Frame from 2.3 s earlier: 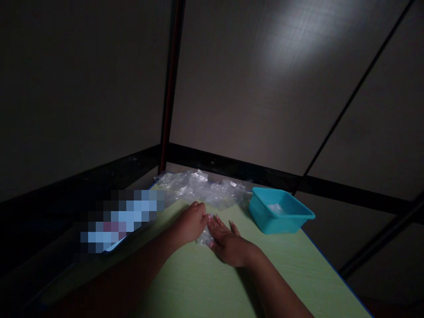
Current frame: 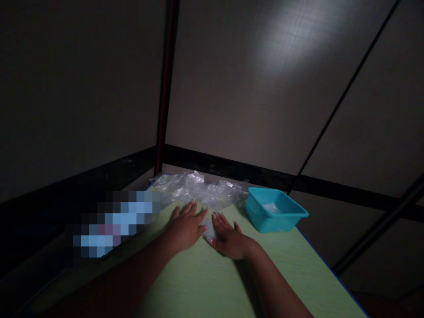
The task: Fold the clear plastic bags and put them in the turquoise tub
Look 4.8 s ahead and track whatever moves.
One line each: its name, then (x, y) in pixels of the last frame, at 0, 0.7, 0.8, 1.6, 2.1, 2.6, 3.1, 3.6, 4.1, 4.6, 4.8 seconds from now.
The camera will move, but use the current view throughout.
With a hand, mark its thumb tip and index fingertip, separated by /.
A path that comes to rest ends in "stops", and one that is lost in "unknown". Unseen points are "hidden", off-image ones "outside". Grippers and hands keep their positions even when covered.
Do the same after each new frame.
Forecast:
folded clear plastic bag: (209, 230) (208, 231) (208, 231) (207, 232) (208, 231) (208, 234) (207, 231) (207, 232) (205, 231) (200, 234) (199, 234)
left hand: (206, 226)/(208, 210) (203, 239)/(203, 223) (203, 240)/(202, 222) (197, 229)/(200, 224) (196, 238)/(197, 223) (205, 229)/(202, 222) (206, 241)/(201, 225) (207, 235)/(203, 220) (201, 217)/(197, 205) (193, 213)/(194, 193) (193, 214)/(194, 194)

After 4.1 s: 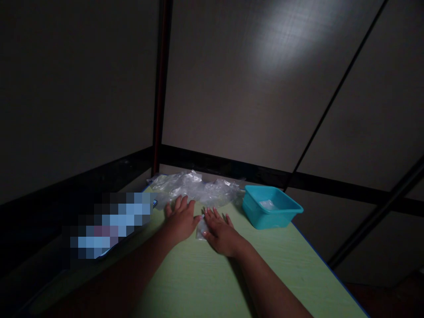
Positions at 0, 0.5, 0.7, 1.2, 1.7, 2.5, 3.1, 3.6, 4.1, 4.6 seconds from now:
folded clear plastic bag: (203, 229) (198, 232) (197, 232) (201, 231) (204, 230) (204, 229) (206, 226) (205, 228) (206, 226) (207, 214)
left hand: (198, 216)/(195, 204) (191, 212)/(191, 193) (191, 213)/(191, 194) (196, 205)/(194, 190) (189, 191)/(194, 194) (192, 193)/(199, 200) (196, 198)/(199, 205) unknown
right hand: (205, 232)/(205, 210) (195, 236)/(195, 213) (193, 237)/(194, 214) unknown

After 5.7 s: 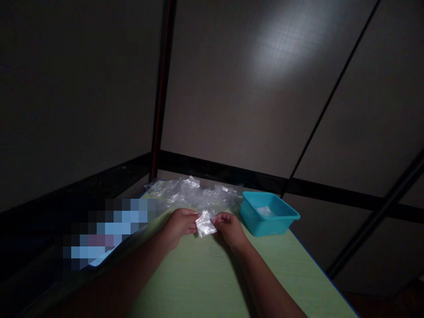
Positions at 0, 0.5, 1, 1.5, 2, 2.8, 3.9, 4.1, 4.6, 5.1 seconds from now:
folded clear plastic bag: (206, 223) (222, 204) (233, 208) (233, 209) (234, 211) (193, 230) (237, 218) (234, 217) (231, 224) (230, 225)
turquoise plastic tub: (268, 215) (268, 215) (268, 215) (269, 214) (269, 214) (235, 227) (229, 232) (227, 232) (224, 232) (224, 232)
left hand: (204, 214)/(201, 216) (199, 203)/(201, 210) (197, 203)/(199, 211) (198, 203)/(200, 214) (199, 203)/(200, 215) (201, 202)/(202, 215) (204, 207)/(197, 216) stops
right hand: (212, 220)/(215, 223) (228, 207)/(229, 210) (241, 207)/(239, 209) (242, 208)/(243, 211) (243, 210)/(244, 212) (205, 240)/(200, 245) (246, 211)/(246, 214) (243, 213)/(242, 216) (241, 218)/(240, 216) (237, 213)/(237, 210)

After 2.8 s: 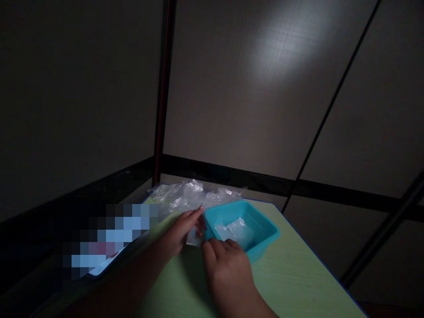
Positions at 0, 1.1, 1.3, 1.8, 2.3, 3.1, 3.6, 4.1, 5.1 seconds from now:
folded clear plastic bag: (195, 237) (242, 223) (239, 221) (235, 229) (235, 230) (231, 233) (232, 235) stops
turquoise plastic tub: (240, 233) (234, 240) (233, 239) (230, 239) (230, 239) (230, 240) (230, 239) (230, 240) (236, 240)
right hand: (208, 247)/(203, 252) (250, 215)/(251, 219) (248, 217)/(247, 220) (246, 223)/(245, 220) (242, 217)/(242, 214) (241, 240)/(238, 234) (235, 233)/(232, 229) (236, 234)/(228, 228) (247, 214)/(241, 213)

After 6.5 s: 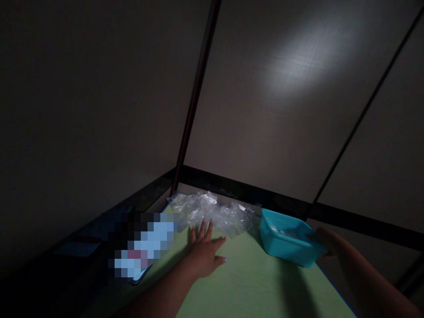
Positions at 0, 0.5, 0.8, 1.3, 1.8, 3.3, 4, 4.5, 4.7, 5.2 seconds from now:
clear plastic bag: hidden hidden hidden (235, 222) hidden (243, 241) (238, 260) (232, 268) (224, 261) (224, 255)
left hand: (226, 262)/(226, 238) (224, 258)/(220, 238) (223, 254)/(218, 235) (220, 248)/(216, 229) (218, 244)/(218, 231) (237, 253)/(239, 245) (236, 261)/(242, 259) (235, 259)/(232, 259) (229, 251)/(224, 253) (219, 239)/(218, 235)

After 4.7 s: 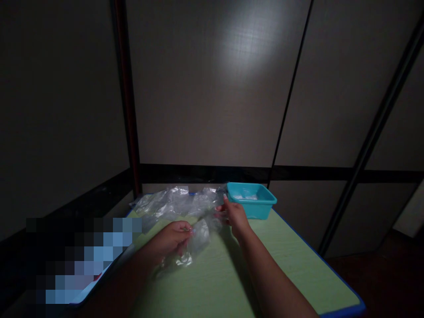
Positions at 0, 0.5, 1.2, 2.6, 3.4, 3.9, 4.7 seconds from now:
left hand: (194, 232)/(192, 235) (186, 224)/(185, 221) (206, 254)/(211, 235) unknown
right hand: (224, 196)/(218, 209) (221, 207)/(223, 218) (220, 212)/(224, 214) unknown

